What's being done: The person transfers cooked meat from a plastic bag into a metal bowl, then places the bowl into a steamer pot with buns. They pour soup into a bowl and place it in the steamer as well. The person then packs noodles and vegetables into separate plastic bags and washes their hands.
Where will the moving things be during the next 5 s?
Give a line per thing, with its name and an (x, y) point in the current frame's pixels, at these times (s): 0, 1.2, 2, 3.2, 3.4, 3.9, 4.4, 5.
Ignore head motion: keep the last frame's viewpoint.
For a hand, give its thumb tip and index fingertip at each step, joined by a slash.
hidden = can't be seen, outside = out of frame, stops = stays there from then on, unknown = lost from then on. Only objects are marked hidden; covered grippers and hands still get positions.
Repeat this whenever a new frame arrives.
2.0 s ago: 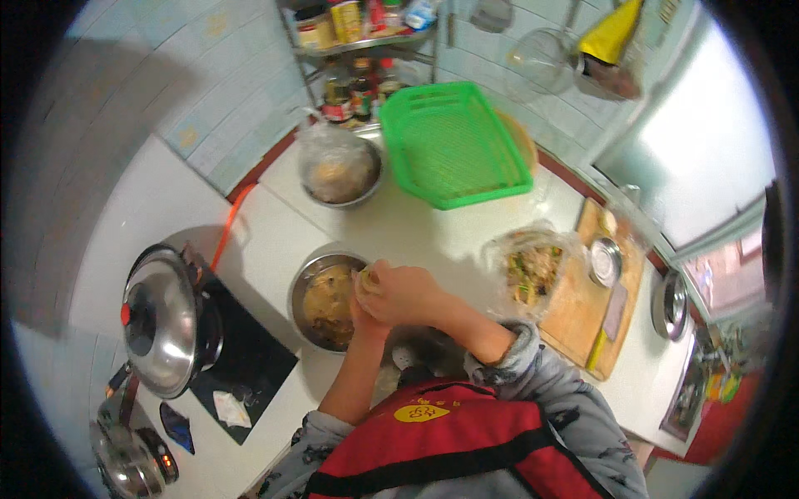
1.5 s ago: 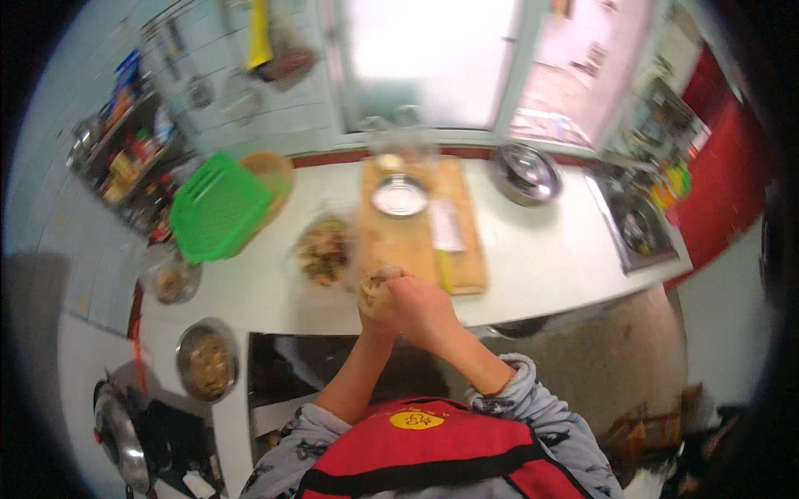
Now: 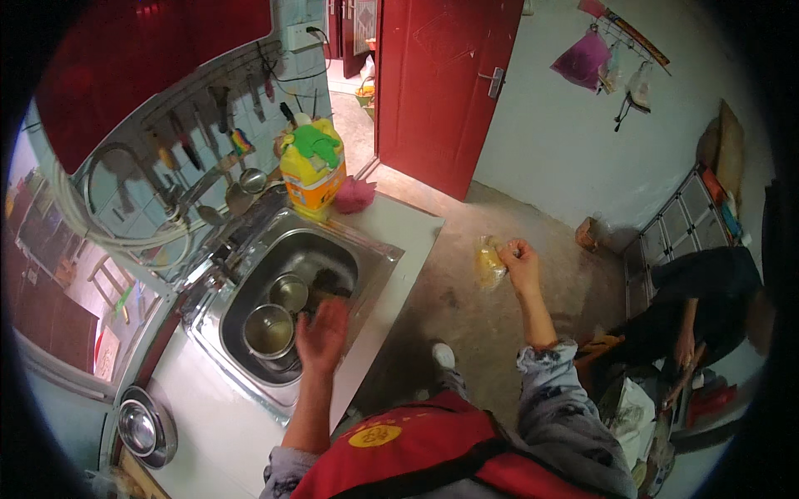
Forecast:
greasy crumpled clear plastic bag: (489, 262) (369, 181) hidden hidden hidden hidden hidden hidden
left hand: (303, 313)/(326, 303) (302, 298)/(308, 286) outside unknown
right hand: (500, 245)/(504, 248) (385, 150)/(384, 153) (219, 391)/(222, 402) unknown

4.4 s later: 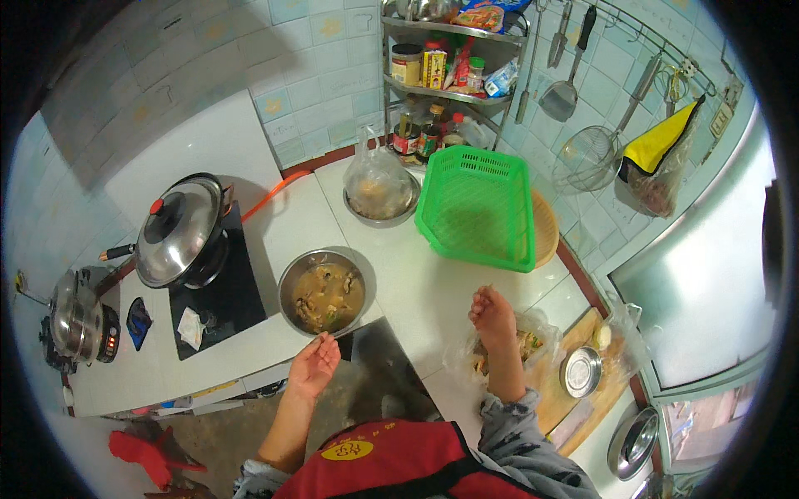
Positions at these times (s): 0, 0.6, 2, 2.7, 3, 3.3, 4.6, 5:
green plastic basket: (478, 207) (478, 206) (283, 426) (370, 395) (376, 371) (369, 367) hidden hidden
left hand: (317, 339)/(324, 335) (443, 252)/(445, 267) (239, 451)/(243, 451) (334, 416)/(335, 421) (342, 375)/(341, 379) (335, 370)/(332, 374) (408, 302)/(413, 298) (369, 164)/(351, 146)
right hand: (492, 288)/(483, 292) (550, 325)/(542, 327) (497, 438)/(483, 438) (543, 463)/(530, 465) (573, 441)/(561, 443) (572, 437)/(561, 439) (553, 400)/(540, 403) (558, 409)/(546, 409)

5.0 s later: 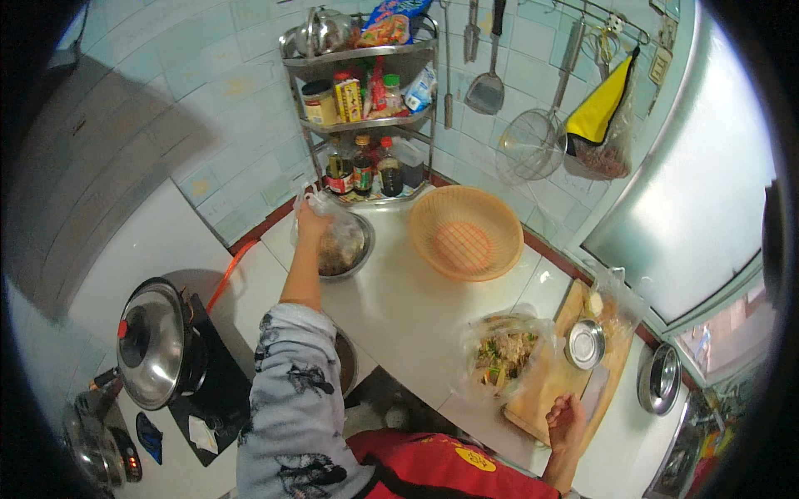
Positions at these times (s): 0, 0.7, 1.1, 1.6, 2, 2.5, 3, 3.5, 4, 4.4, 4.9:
clear plastic bag of meat pieces: (335, 237) (345, 235) (343, 233) (347, 220) (372, 223) (431, 327) (425, 317) (418, 336) (433, 337) (447, 339) (435, 338)
small clear plastic tub with round pastries: hidden hidden hidden hidden hidden hidden (420, 325) (419, 336) (553, 350) (560, 392) (562, 395)
left hand: (326, 214)/(303, 200) (336, 194)/(334, 198) (317, 185)/(319, 187) (308, 149)/(308, 151) (335, 138)/(332, 141) (428, 280)/(430, 276) (390, 357)/(396, 324) (389, 384)/(392, 351) (397, 382)/(398, 349) (401, 372)/(405, 340) (393, 381)/(395, 349)
right hand: (578, 395)/(566, 398) (573, 394)/(565, 396) (569, 392)/(561, 393) (564, 388)/(554, 390) (565, 380)/(556, 382) (537, 362)/(527, 362) (425, 344)/(417, 340) (433, 320)/(439, 319) (570, 360)/(564, 352) (577, 401)/(578, 399) (467, 373)/(462, 362)

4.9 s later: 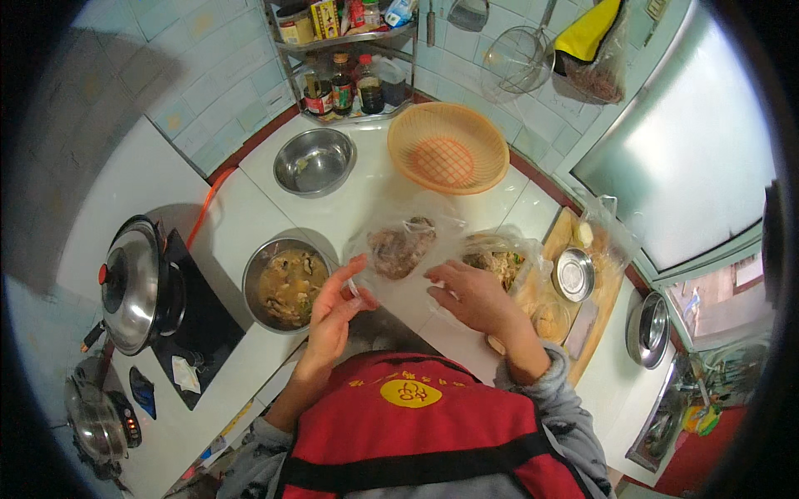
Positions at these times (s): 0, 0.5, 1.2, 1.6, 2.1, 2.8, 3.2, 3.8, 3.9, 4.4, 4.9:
clear plastic bag of meat pieces: (401, 247) (391, 244) (435, 272) stops
clear plastic bag of noodles and vegetables: (496, 264) (486, 275) (484, 272) (519, 268) (497, 292) (494, 249) (506, 242) (504, 258) stops
left hand: (359, 300)/(360, 264) (329, 286)/(329, 253) (429, 303)/(425, 300) (521, 246)/(520, 221) (515, 265)/(517, 248) (523, 176)/(523, 171) (527, 176)/(525, 169) (535, 257)/(533, 224) (512, 286)/(513, 260) (511, 371)/(514, 358) (624, 456)/(627, 450)
right hand: (441, 290)/(436, 278) (549, 273)/(552, 265) (537, 272)/(547, 259) (554, 248)/(559, 243) (560, 268)/(558, 255) (590, 316)/(588, 303) (599, 335)/(595, 323) (638, 413)/(638, 401) (630, 436)/(633, 425) outside/(612, 493) outside

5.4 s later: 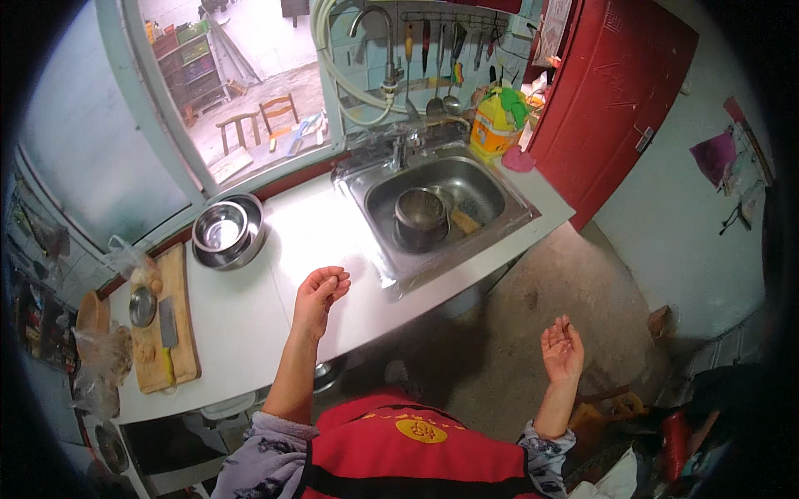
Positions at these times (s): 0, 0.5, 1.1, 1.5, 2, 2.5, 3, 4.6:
left hand: (334, 278)/(339, 270) (382, 228)/(386, 225) (417, 208)/(418, 205) (400, 178)/(402, 178) (392, 182)/(397, 185) (385, 188)/(391, 186) (412, 173)/(409, 175) (453, 111)/(455, 107)
right hand: (571, 327)/(565, 320) (532, 239)/(524, 238) (427, 172)/(423, 168) (414, 157)/(407, 151) (398, 185)/(391, 195) (405, 184)/(395, 192) (403, 193)/(397, 194) (480, 111)/(461, 108)

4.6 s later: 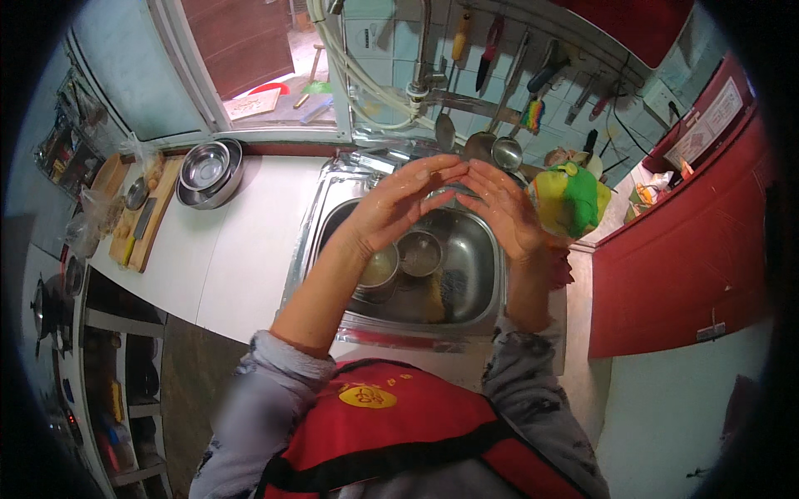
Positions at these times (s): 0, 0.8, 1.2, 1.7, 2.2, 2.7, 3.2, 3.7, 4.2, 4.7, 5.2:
left hand: (426, 174)/(454, 164) (434, 271)/(437, 265) (308, 267)/(306, 246) (114, 344)/(108, 336) (99, 388)/(96, 383) (79, 337)/(77, 334) (81, 267)/(78, 256) (90, 210)/(93, 210) (90, 210)/(92, 205) (92, 205)/(95, 202) (83, 192)/(86, 190)
right hand: (497, 189)/(476, 167) (459, 265)/(460, 255) (372, 262)/(369, 248) (173, 299)/(172, 290) (118, 276)/(117, 262) (92, 194)/(102, 180) (79, 191)/(82, 184) (99, 189)/(96, 173) (107, 211)/(106, 199) (96, 199)/(97, 196) (105, 219)/(106, 200)

